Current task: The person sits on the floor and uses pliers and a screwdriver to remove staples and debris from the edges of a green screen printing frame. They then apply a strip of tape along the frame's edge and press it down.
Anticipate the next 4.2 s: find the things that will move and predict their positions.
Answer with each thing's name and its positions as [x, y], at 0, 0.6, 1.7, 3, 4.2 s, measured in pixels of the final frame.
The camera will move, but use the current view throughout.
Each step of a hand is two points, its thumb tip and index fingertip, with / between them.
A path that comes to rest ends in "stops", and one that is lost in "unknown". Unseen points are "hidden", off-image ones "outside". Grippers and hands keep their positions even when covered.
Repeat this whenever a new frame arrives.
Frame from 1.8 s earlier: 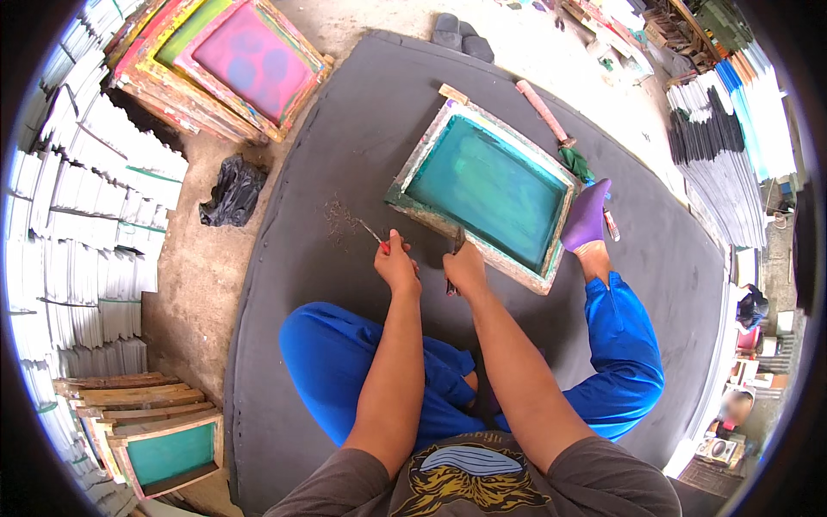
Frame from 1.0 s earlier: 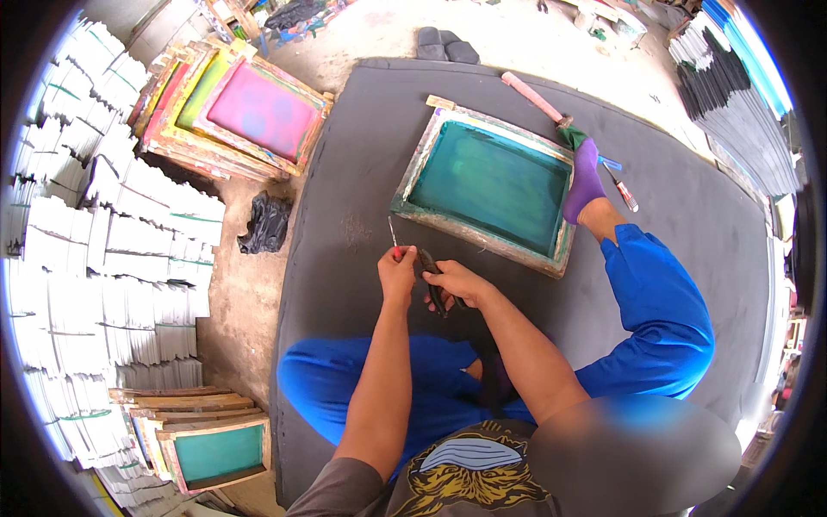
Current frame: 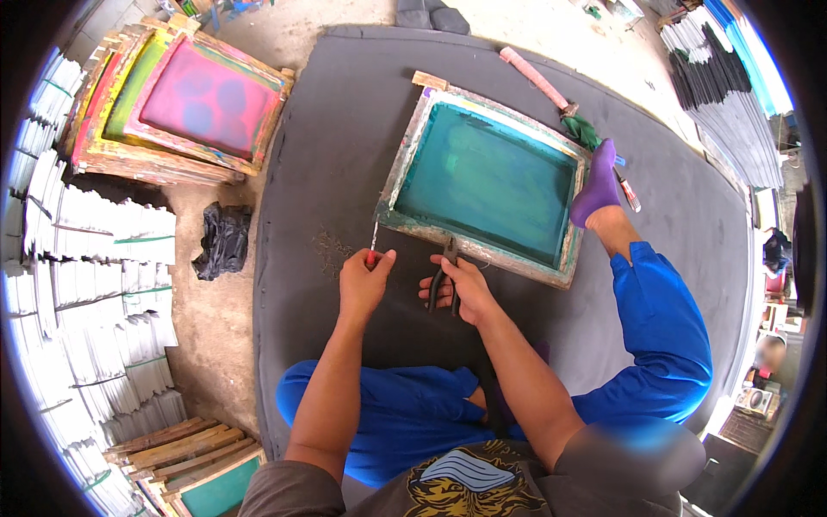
red-handled screwdriver: [372, 252] [394, 254] [371, 255] [377, 247] [387, 252]
black-handled pliers: [447, 271] [453, 266] [397, 304] [460, 269] [455, 273]
left hand: [391, 251]/[384, 264] [411, 257]/[400, 266] [385, 263]/[375, 277] [392, 248]/[377, 270] [400, 254]/[388, 269]
right hand: [444, 258]/[432, 258] [442, 265]/[449, 271] [385, 299]/[383, 304] [455, 267]/[463, 271] [446, 271]/[452, 267]

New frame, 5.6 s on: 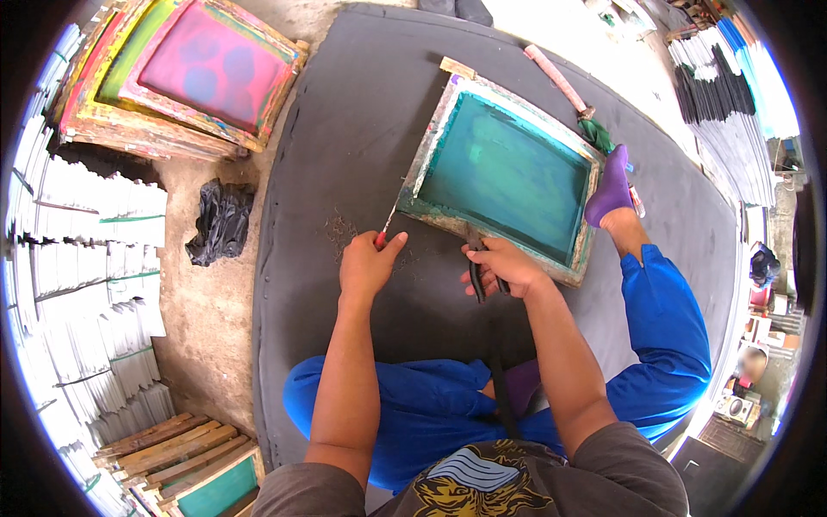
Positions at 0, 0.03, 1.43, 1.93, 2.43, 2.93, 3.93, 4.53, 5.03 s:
red-handled screwdriver: [382, 234] [384, 233] [377, 231] [384, 235] [387, 237] [393, 234] [364, 228] [374, 226] [376, 226]
black-handled pliers: [478, 264] [479, 262] [442, 276] [484, 256] [466, 258] [455, 265] [413, 290] [500, 229] [485, 223]
left hand: [403, 236]/[381, 257] [404, 236]/[382, 257] [395, 238]/[381, 249] [405, 242]/[383, 260] [406, 242]/[386, 261] [410, 236]/[400, 253] [382, 233]/[366, 252] [393, 225]/[376, 251] [396, 225]/[379, 250]
right hand: [469, 251]/[466, 251] [470, 251]/[467, 251] [432, 268]/[425, 268] [472, 241]/[466, 250] [456, 249]/[465, 258] [443, 256]/[449, 266] [402, 286]/[403, 297] [494, 245]/[508, 240] [498, 233]/[506, 228]

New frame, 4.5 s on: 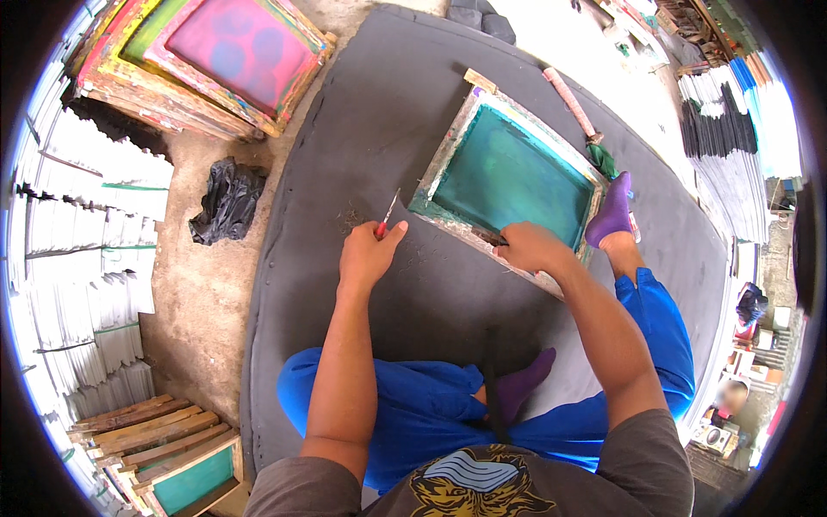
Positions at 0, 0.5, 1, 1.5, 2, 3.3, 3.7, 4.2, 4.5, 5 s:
red-handled screwdriver: [384, 224] [386, 224] [390, 225] [396, 229] [403, 230] [384, 224] [386, 223] [391, 226] [395, 227] [375, 226]
black-handled pliers: [504, 240] [491, 233] [494, 234] [485, 248] [460, 264] [466, 262] [465, 259] [447, 267] [414, 277] [460, 269]
left hand: [402, 225]/[382, 249] [406, 225]/[386, 249] [409, 226]/[388, 249] [416, 231]/[393, 252] [420, 234]/[405, 254] [403, 224]/[384, 249] [404, 224]/[386, 249] [410, 230]/[398, 246] [413, 236]/[405, 239] [396, 236]/[375, 247]
right hand: [497, 255]/[511, 252] [503, 243]/[510, 240] [506, 249]/[506, 243] [486, 259]/[491, 251] [452, 273]/[459, 266] [455, 254]/[457, 258] [456, 251]/[460, 259] [435, 261]/[437, 264] [399, 276]/[400, 276] [448, 253]/[442, 265]

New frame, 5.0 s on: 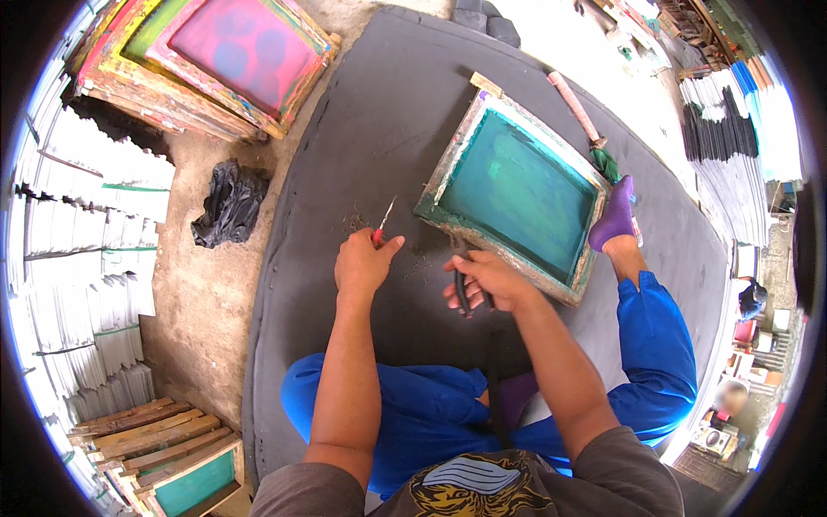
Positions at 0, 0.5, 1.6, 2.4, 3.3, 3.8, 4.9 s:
black-handled pliers: [465, 274] [489, 259] [460, 253] [475, 273] [466, 263] [440, 260] [462, 266]
left hand: [401, 240]/[380, 251] [410, 240]/[383, 256] [413, 240]/[391, 257] [399, 245]/[382, 246] [408, 242]/[390, 242] [411, 235]/[400, 245] [398, 229]/[373, 252]
right hand: [454, 257]/[447, 269] [475, 245]/[473, 260] [451, 253]/[460, 259] [456, 261]/[458, 270] [455, 259]/[462, 268] [432, 268]/[444, 263] [448, 248]/[443, 261]

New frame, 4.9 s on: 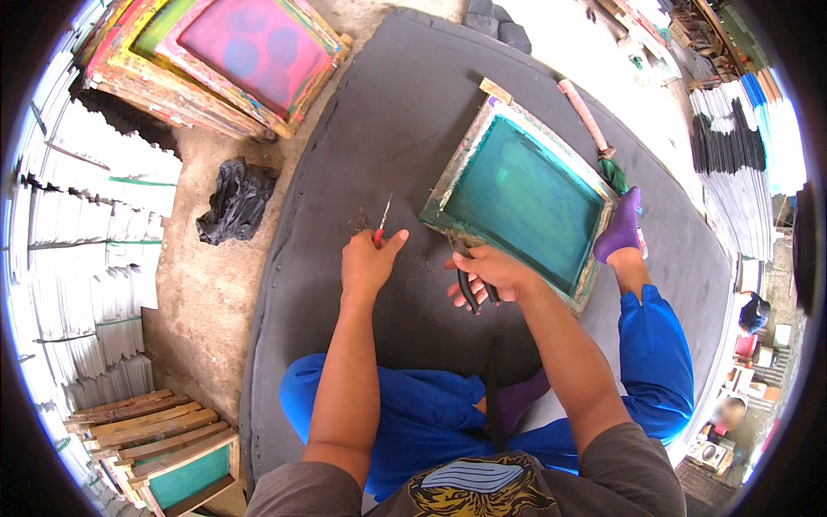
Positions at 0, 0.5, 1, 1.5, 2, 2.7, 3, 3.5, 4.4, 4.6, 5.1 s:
red-handled screwdriver: [380, 230] [386, 232] [389, 232] [393, 233] [404, 232] [378, 229] [381, 229] [376, 227] [386, 228] [389, 227] [395, 229]
black-handled pliers: [467, 273] [477, 262] [477, 259] [454, 263] [438, 261] [404, 284] [409, 289] [420, 283] [479, 255] [476, 258] [458, 254]
left hand: [404, 233]/[378, 254] [409, 235]/[384, 256] [410, 234]/[387, 257] [413, 235]/[389, 258] [419, 235]/[405, 256] [392, 235]/[385, 245] [396, 239]/[389, 249] [392, 233]/[387, 243] [400, 233]/[394, 244] [404, 233]/[397, 243] [410, 234]/[402, 246]
right hand: [453, 254]/[447, 266] [462, 242]/[457, 257] [462, 241]/[460, 258] [446, 253]/[447, 275] [428, 266]/[439, 268] [394, 278]/[390, 288] [400, 281]/[389, 290] [415, 275]/[405, 286] [465, 254]/[476, 262] [467, 265]/[470, 262] [447, 266]/[458, 253]

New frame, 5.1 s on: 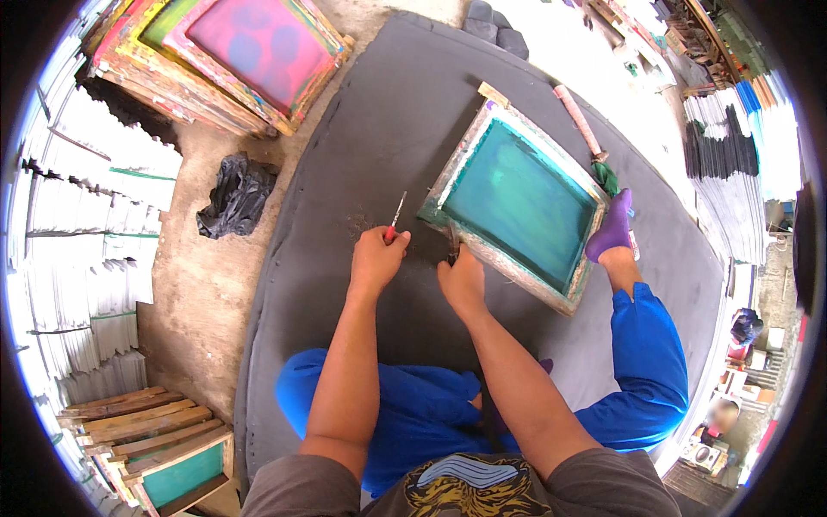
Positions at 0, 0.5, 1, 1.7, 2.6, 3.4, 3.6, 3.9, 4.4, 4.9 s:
red-handled screwdriver: [393, 227] [379, 225] [376, 224] [382, 224] [378, 224] [376, 225] [380, 225] [382, 225] [384, 226] [372, 221]
black-handled pliers: [454, 253] [414, 279] [471, 253] [465, 253] [411, 278] [463, 244] [469, 240] [450, 251] [435, 245] [405, 278]
left hand: [407, 233]/[399, 245] [395, 231]/[387, 244] [395, 225]/[378, 249] [400, 225]/[382, 249] [394, 229]/[391, 242] [395, 226]/[380, 247] [397, 226]/[382, 247] [398, 226]/[383, 246] [401, 225]/[389, 244] [389, 227]/[386, 238]
right hand: [442, 265]/[453, 252] [403, 281]/[407, 282] [460, 240]/[458, 255] [451, 258]/[457, 253] [401, 272]/[399, 282] [448, 228]/[446, 249] [450, 232]/[457, 247] [437, 241]/[444, 253] [423, 245]/[434, 251] [400, 269]/[390, 276]

